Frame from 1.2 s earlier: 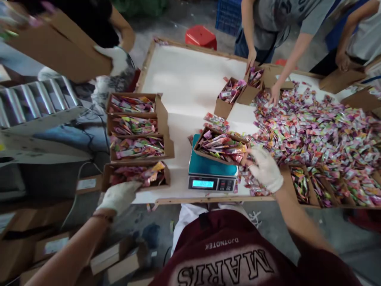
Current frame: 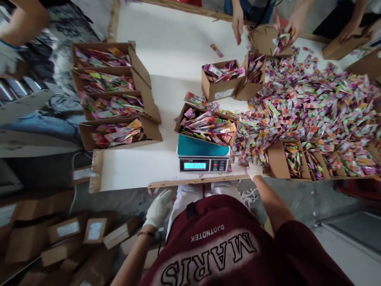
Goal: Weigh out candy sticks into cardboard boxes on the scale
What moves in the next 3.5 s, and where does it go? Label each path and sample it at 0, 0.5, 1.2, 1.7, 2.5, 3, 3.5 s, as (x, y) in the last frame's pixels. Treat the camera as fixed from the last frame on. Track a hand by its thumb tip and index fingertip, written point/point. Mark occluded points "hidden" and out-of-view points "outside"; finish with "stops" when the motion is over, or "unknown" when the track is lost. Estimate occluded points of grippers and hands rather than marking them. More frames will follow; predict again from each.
cardboard box of candy sticks: (207, 126) (207, 126) (207, 126) (205, 125) (116, 159) (113, 127) (115, 129)
cardboard box of candy sticks: (222, 79) (222, 79) (222, 79) (222, 79) (211, 92) (202, 126) (203, 127)
red candy stick: hidden (237, 113) (251, 124) (228, 95) hidden hidden hidden
left hand: (171, 199)/(174, 194) (182, 180)/(184, 173) (158, 143)/(160, 133) (213, 143)/(217, 134) (125, 173)/(134, 175) (129, 133)/(126, 139) (148, 141)/(145, 136)

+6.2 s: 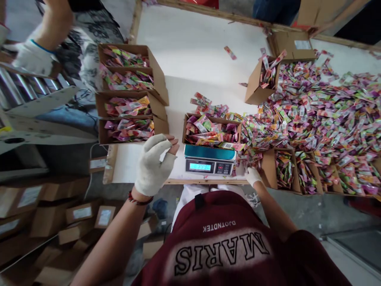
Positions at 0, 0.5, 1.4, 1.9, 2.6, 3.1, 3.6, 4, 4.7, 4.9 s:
cardboard box of candy sticks: (213, 133) (213, 133) (201, 139) (128, 151) (136, 124) stops
cardboard box of candy sticks: (262, 79) (262, 79) (255, 79) (251, 78) (222, 131) stops
small bunch of candy sticks: hidden hidden hidden hidden hidden hidden (211, 133) (224, 134) (278, 107) hidden
left hand: (175, 147)/(178, 146) (196, 137)/(200, 134) (192, 151)/(202, 151) (129, 170)/(144, 160) (146, 136)/(142, 132) (175, 154)/(174, 150) (209, 137)/(207, 138) (220, 135)/(220, 134) (171, 153)/(173, 152) (170, 152)/(172, 151)
right hand: (243, 169)/(246, 169) (257, 145)/(255, 142) unknown

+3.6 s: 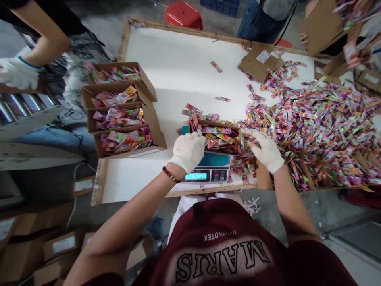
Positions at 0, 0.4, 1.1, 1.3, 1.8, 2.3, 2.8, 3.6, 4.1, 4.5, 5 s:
cardboard box of candy sticks: (215, 136) (215, 136) (215, 136) (215, 136) (215, 136) (215, 136) (215, 137) (131, 176) (134, 167) stops
cardboard box of candy sticks: (274, 173) (274, 173) (274, 173) (274, 173) (274, 173) (274, 173) (271, 169) (208, 143) stops
small bunch of candy sticks: (204, 141) (216, 142) (263, 112) hidden hidden hidden hidden hidden hidden hidden hidden
left hand: (202, 146)/(201, 147) (211, 142)/(212, 142) (166, 165)/(168, 164) (165, 164)/(166, 163) (188, 158)/(189, 157) (183, 153)/(185, 154) (217, 155)/(218, 147) (133, 199)/(141, 191) (138, 184)/(142, 179) (149, 174)/(150, 171) (150, 169)/(153, 170)
right hand: (250, 145)/(245, 136) (219, 140)/(213, 135) (264, 119)/(264, 113) (253, 127)/(253, 119) (224, 133)/(224, 133) (270, 151)/(277, 146) (261, 171)/(262, 167) (201, 163)/(202, 153) unknown

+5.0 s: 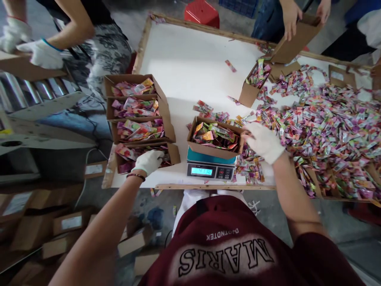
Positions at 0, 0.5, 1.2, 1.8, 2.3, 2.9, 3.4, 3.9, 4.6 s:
cardboard box of candy sticks: (146, 156) (144, 158) (144, 158) (145, 147) (143, 126) (146, 99) stops
cardboard box of candy sticks: (216, 138) (216, 138) (216, 138) (216, 138) (216, 138) (216, 138) (216, 138) (209, 148) (140, 144)
cardboard box of candy sticks: (304, 178) (304, 178) (304, 178) (304, 178) (304, 178) (304, 178) (304, 178) (294, 180) (220, 140)
orange candy stick: hidden hidden hidden hidden hidden (248, 141) (275, 144) hidden hidden
left hand: (159, 160)/(162, 161) (137, 156)/(141, 152) (205, 147)/(211, 138) (148, 148)/(155, 152) (138, 126)/(152, 136) (172, 134)/(176, 139) (210, 119)/(216, 127) (206, 163)/(208, 166) (147, 157)/(144, 158)
right hand: (243, 138)/(243, 132) (259, 135)/(258, 130) (271, 138)/(263, 130) (228, 137)/(221, 134) (208, 137)/(209, 135) (260, 142)/(263, 148) (286, 146)/(289, 156) (288, 177)/(287, 172) (224, 154)/(221, 155)

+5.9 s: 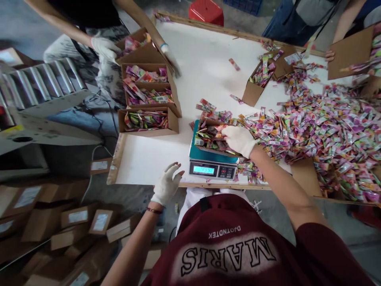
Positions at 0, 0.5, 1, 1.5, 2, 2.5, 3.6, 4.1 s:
cardboard box of candy sticks: (219, 138) (219, 138) (219, 138) (219, 138) (219, 138) (219, 138) (217, 139) (199, 143)
pink candy sticks: hidden hidden (228, 124) (290, 131) hidden hidden hidden hidden
left hand: (182, 171)/(182, 166) (203, 129)/(202, 128) (206, 132)/(207, 128) (170, 153)/(170, 147) (192, 140)/(193, 134) (201, 135)/(203, 132) (219, 160)/(222, 152) (198, 156)/(205, 158)
right hand: (226, 137)/(222, 136) (243, 136)/(240, 122) (225, 127)/(222, 125) (289, 137)/(292, 129) (226, 139)/(223, 131) (246, 134)/(243, 131) (237, 144)/(235, 142) (302, 152)/(307, 151)

